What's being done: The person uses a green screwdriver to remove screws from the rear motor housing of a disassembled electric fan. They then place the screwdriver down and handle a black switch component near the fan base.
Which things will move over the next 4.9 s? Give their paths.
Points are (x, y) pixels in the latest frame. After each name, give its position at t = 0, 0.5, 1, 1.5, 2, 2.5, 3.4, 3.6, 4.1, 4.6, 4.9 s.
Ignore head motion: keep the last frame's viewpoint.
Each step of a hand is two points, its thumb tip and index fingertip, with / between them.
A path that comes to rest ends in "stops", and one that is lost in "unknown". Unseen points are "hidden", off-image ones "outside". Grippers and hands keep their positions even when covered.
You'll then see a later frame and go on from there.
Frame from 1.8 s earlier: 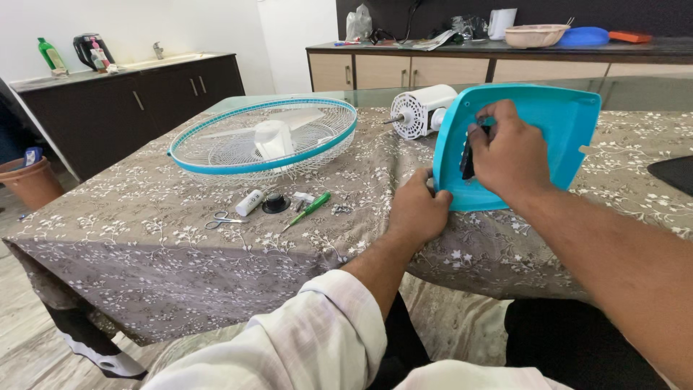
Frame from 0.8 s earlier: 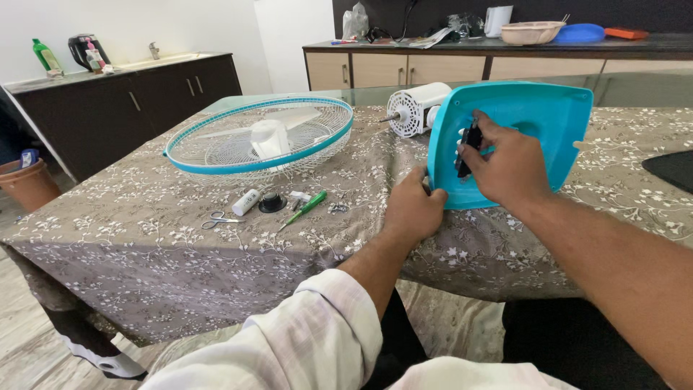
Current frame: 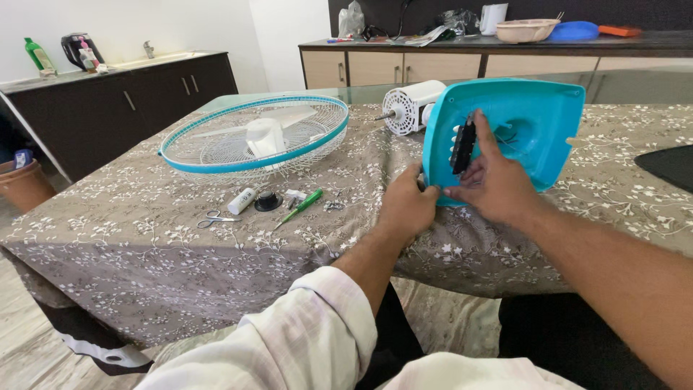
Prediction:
right hand: (448, 192)/(487, 113) (451, 182)/(467, 183) (453, 183)/(467, 183) (462, 136)/(490, 123) (463, 123)/(470, 110) (463, 125)/(469, 113) (454, 160)/(486, 139) (450, 163)/(484, 143) (449, 180)/(490, 145) (452, 165)/(489, 122) (453, 162)/(478, 132)

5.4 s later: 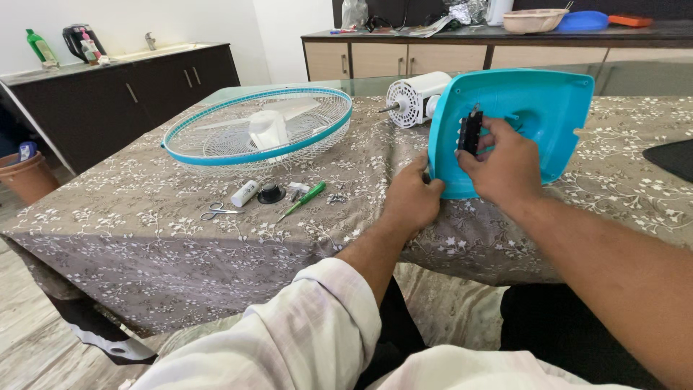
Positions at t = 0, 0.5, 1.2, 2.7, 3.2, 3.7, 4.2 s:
left hand: (438, 183)/(428, 148) (441, 182)/(428, 149) (439, 181)/(426, 150) (443, 182)/(429, 149) (399, 173)/(392, 152) (330, 199)/(330, 184) (325, 208)/(326, 190)
right hand: (457, 155)/(480, 121) (455, 180)/(501, 138) (469, 134)/(486, 100) (460, 168)/(505, 112) (415, 199)/(425, 182) (364, 219)/(358, 184) (370, 205)/(369, 191)

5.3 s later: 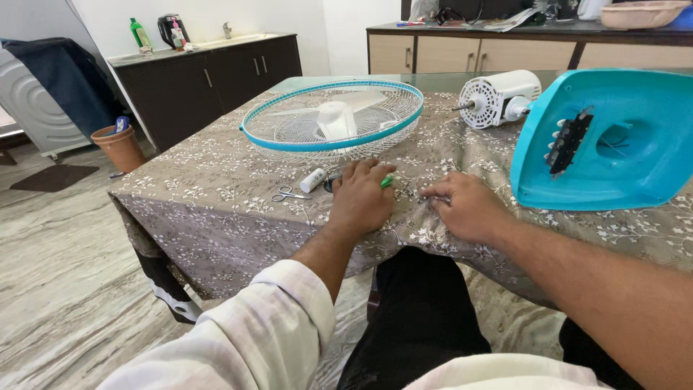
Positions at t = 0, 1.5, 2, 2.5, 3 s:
small metal screw: hidden (579, 153) (612, 200) (658, 191) (673, 180)
left hand: (389, 192)/(393, 166) (389, 184)/(382, 180) (392, 186)/(391, 181) (410, 190)/(407, 191) (415, 150)/(417, 152)
right hand: (435, 205)/(425, 195) (571, 156)/(572, 168) (613, 206)/(620, 211) (676, 192)/(677, 183) (679, 185)/(681, 175)

